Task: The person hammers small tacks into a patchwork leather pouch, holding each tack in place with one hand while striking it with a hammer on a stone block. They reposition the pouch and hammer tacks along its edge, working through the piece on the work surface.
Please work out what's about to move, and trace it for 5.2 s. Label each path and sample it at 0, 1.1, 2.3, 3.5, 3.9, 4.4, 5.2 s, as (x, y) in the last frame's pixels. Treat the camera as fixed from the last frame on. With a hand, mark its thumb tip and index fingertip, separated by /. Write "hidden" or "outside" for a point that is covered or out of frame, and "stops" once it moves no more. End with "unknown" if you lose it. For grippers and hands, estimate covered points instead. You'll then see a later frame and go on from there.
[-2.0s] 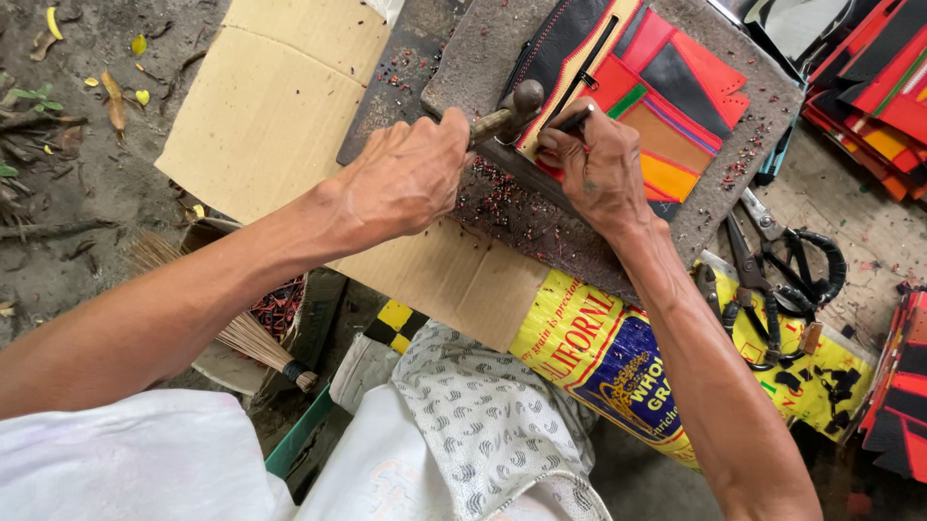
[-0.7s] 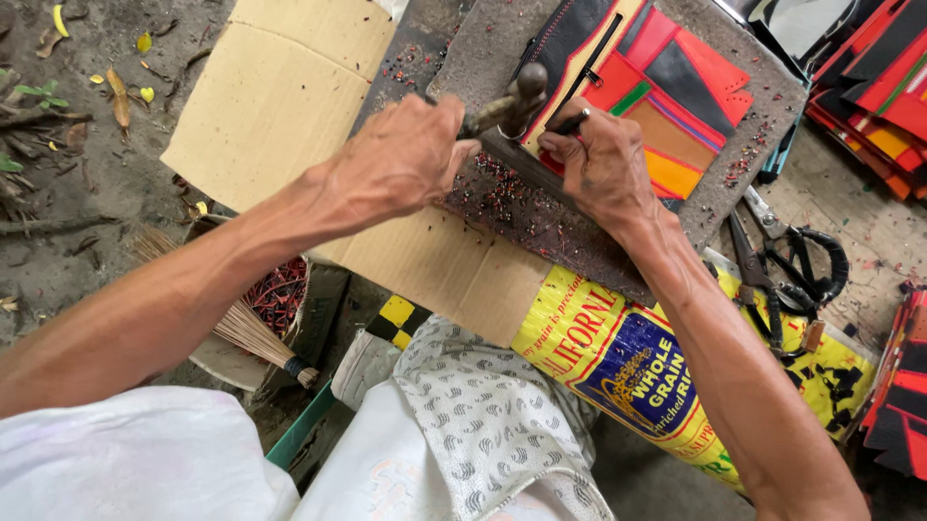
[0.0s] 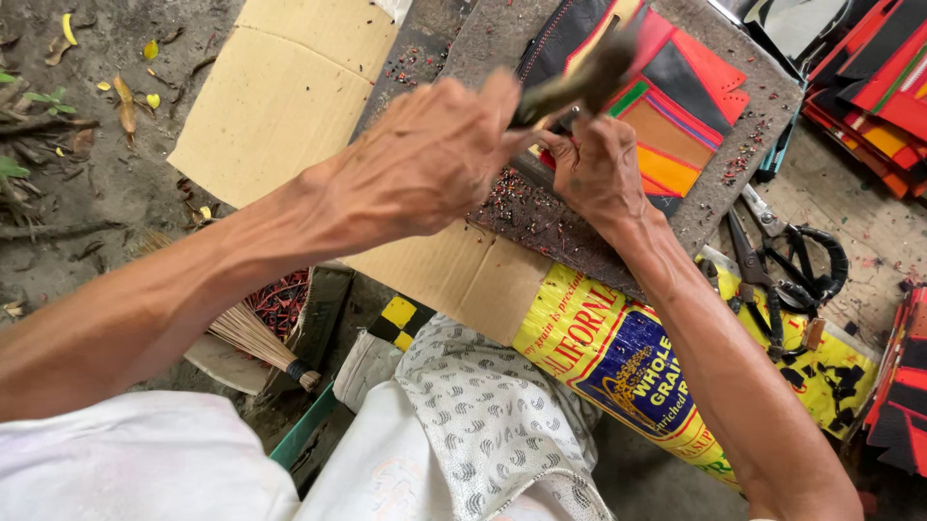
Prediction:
ball-peen hammer: (543, 98) (482, 54) (473, 54) (500, 53) (496, 62) (507, 64) (504, 7)
thin dark metal punch: (562, 122) (560, 123) (725, 186) (660, 150) (575, 124) (572, 126) (555, 113)
patchwork leather pouch panel with zipper: (634, 98) (634, 98) (606, 108) (610, 90) (612, 82) stops
left hand: (531, 131)/(484, 116) (510, 94)/(479, 80) (506, 96)/(467, 66) (514, 120)/(474, 70) (507, 106)/(481, 75) (502, 104)/(480, 78) (521, 53)/(495, 20)
right hand: (544, 129)/(556, 126) (538, 125)/(558, 127) (716, 168)/(714, 181) (660, 135)/(650, 147) (569, 114)/(564, 125) (559, 118)/(556, 128) (545, 115)/(541, 127)

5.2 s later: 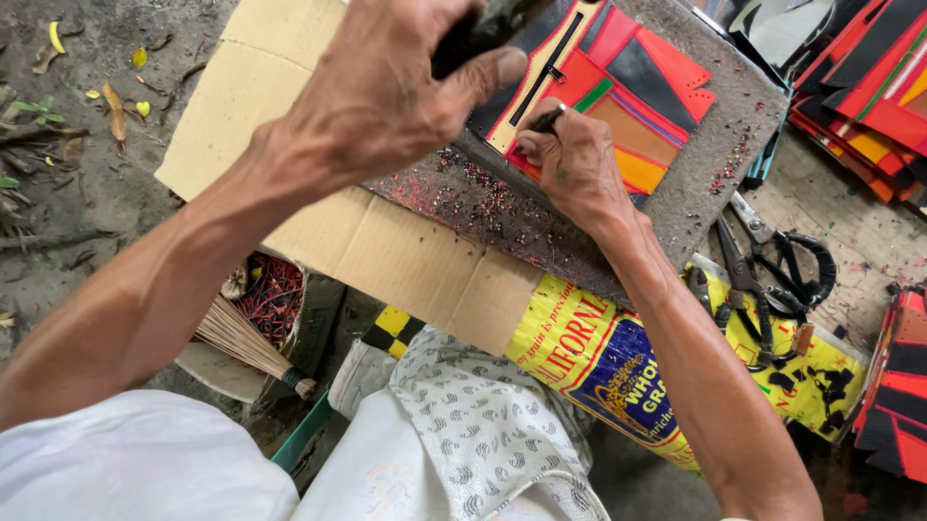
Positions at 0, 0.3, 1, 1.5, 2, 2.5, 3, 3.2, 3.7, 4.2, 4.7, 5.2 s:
ball-peen hammer: (485, 26) (528, 71) outside (457, 126) (456, 123) (456, 124) (482, 85) (512, 76) (544, 88) (504, 107) (469, 142) (452, 143)
thin dark metal punch: (543, 123) (538, 122) (524, 121) (536, 126) (558, 128) (550, 135) (558, 123) (550, 131) (540, 135) (532, 134) (696, 173) (620, 149)
left hand: (504, 71)/(477, 39) (531, 105)/(487, 82) outside (445, 155)/(406, 163) (443, 157)/(402, 162) (441, 160)/(401, 163) (473, 120)/(419, 118) (490, 116)/(436, 118) (507, 135)/(462, 122) (482, 150)/(441, 140) (454, 171)/(425, 164) (430, 178)/(402, 167)
right hand: (533, 125)/(530, 136) (526, 124)/(530, 133) (513, 132)/(524, 130) (519, 129)/(534, 128) (547, 131)/(549, 139) (540, 133)/(539, 147) (552, 127)/(545, 134) (542, 133)/(540, 140) (539, 142)/(532, 139) (538, 143)/(533, 129) (682, 153)/(673, 159) (622, 142)/(613, 143)

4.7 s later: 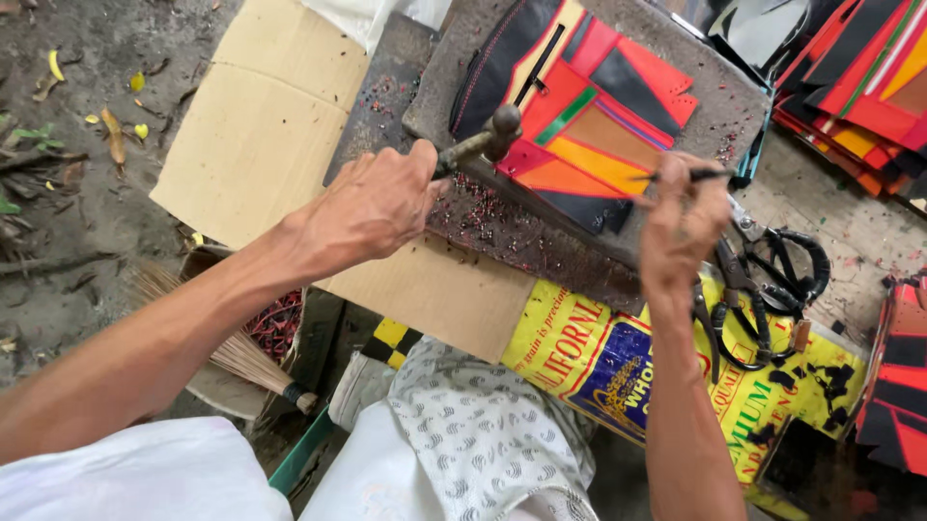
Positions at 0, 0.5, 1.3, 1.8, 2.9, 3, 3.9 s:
ball-peen hammer: (458, 152) (441, 154) (443, 157) (463, 112) (461, 111) (450, 122) (447, 150)
thin dark metal punch: (684, 175) (607, 154) (547, 145) (537, 139) (520, 137) (520, 136) (546, 141)
left hand: (444, 181)/(414, 175) (420, 189)/(392, 179) (423, 193)/(394, 182) (443, 149)/(405, 148) (446, 153)/(402, 157) (434, 163)/(397, 169) (431, 185)/(393, 186)
right hand: (669, 155)/(660, 162) (608, 147)/(600, 148) (528, 142)/(531, 150) (513, 144)/(525, 151) (503, 145)/(519, 139) (506, 151)/(513, 141) (538, 137)/(535, 143)

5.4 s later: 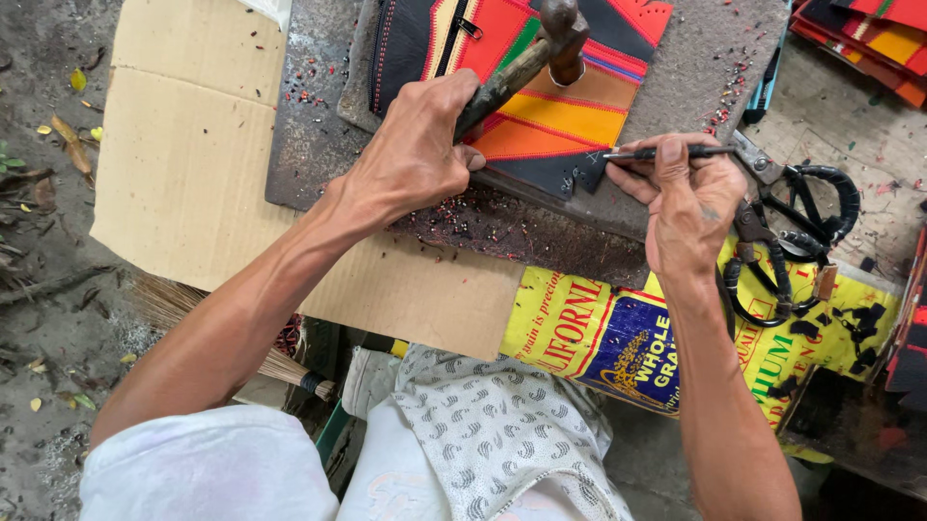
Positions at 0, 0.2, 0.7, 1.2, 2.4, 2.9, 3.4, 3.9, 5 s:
ball-peen hammer: (500, 87) (502, 86) (502, 79) (498, 77) (491, 61) (471, 135) (476, 68) (443, 101) (406, 127)
thin dark metal punch: (669, 152) (669, 158) (555, 159) (550, 168) (532, 138) (517, 123) (520, 115) (522, 116) (531, 109)
patchwork leather pouch panel with zipper: (529, 75) (527, 71) (521, 66) (520, 65) (529, 51) stops
left hand: (468, 152)/(457, 112) (472, 148)/(463, 108) (480, 148)/(465, 104) (485, 157)/(461, 113) (492, 105)/(453, 94) (473, 180)/(431, 147) (473, 143)/(417, 125) (427, 159)/(376, 158) (403, 165)/(364, 174)
right hand: (679, 136)/(661, 145) (651, 146)/(638, 150) (537, 153)/(541, 155) (527, 163)/(535, 159) (511, 139)/(521, 139) (501, 134)/(508, 121) (501, 124)/(515, 122) (504, 125)/(521, 116) (517, 112)/(516, 123)

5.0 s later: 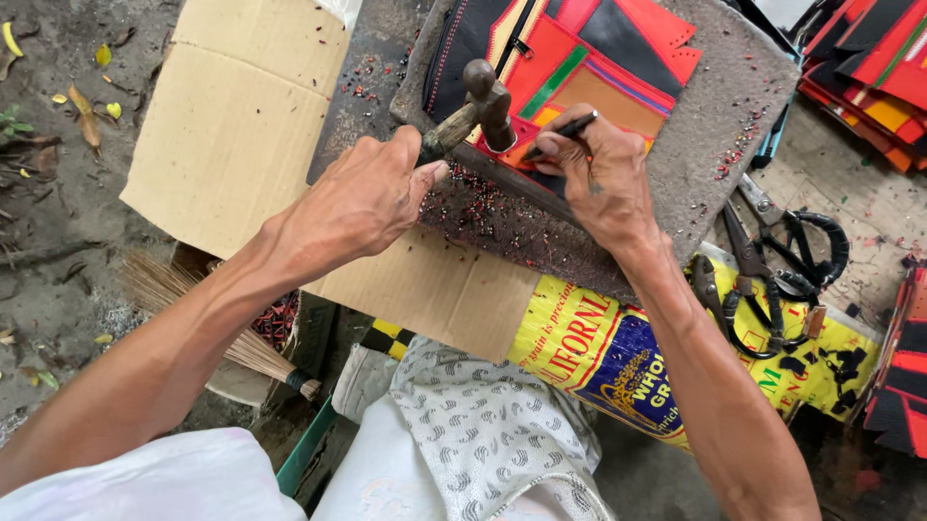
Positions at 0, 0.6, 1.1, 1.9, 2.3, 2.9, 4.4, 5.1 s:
ball-peen hammer: (448, 135) (448, 134) (492, 76) (530, 65) outside (425, 42) (545, 103) (494, 43)
thin dark metal punch: (562, 133) (560, 135) (553, 130) (538, 129) (534, 129) (563, 116) (652, 155) (583, 153)
patchwork leather pouch panel with zipper: (568, 81) (568, 81) (568, 81) (568, 81) (568, 81) (568, 81) (537, 75) (572, 114)
left hand: (440, 169)/(401, 173) (439, 170)/(396, 173) (469, 120)/(426, 125) (492, 126)/(439, 110) (526, 68)/(491, 46) (435, 89)/(398, 85) (520, 166)/(509, 125) (511, 76)/(458, 74)
right hand: (549, 134)/(546, 144) (545, 137)/(542, 154) (544, 136)/(541, 146) (524, 138)/(532, 138) (518, 141)/(533, 141) (538, 116)/(556, 134) (652, 140)/(643, 147) (568, 152)/(570, 155)

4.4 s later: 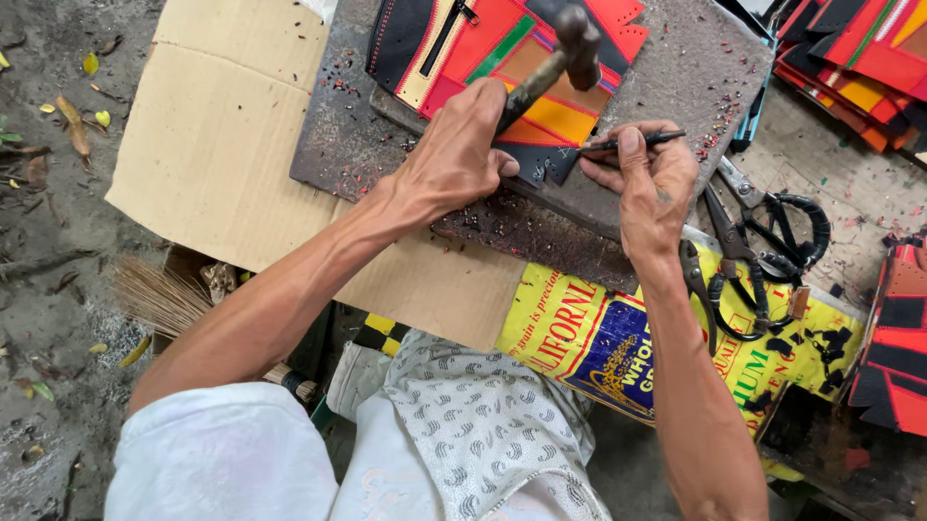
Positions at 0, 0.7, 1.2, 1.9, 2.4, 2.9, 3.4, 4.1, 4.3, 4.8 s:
ball-peen hammer: (526, 94) (470, 33) (461, 74) (540, 102) (570, 57) (516, 21) (532, 97) (454, 133) stops
thin dark metal punch: (633, 142) (564, 141) (565, 143) (554, 139) (549, 139) (547, 134) (547, 140) (552, 140) (574, 125) (559, 128)
left hand: (504, 158)/(490, 117) (487, 65)/(436, 65) (472, 117)/(420, 120) (531, 148)/(487, 125) (532, 135)/(486, 118) (538, 97)/(527, 70) (495, 154)/(459, 128) (437, 164)/(402, 161) (432, 167)/(393, 161) (432, 169)/(393, 165)
right hand: (631, 127)/(623, 135) (549, 141)/(551, 144) (549, 140)/(554, 145) (534, 144)/(549, 142) (531, 146)/(544, 139) (531, 144)/(547, 147) (532, 147)/(544, 145) (534, 142)/(551, 147) (554, 122)/(554, 134) (549, 127)/(544, 137)

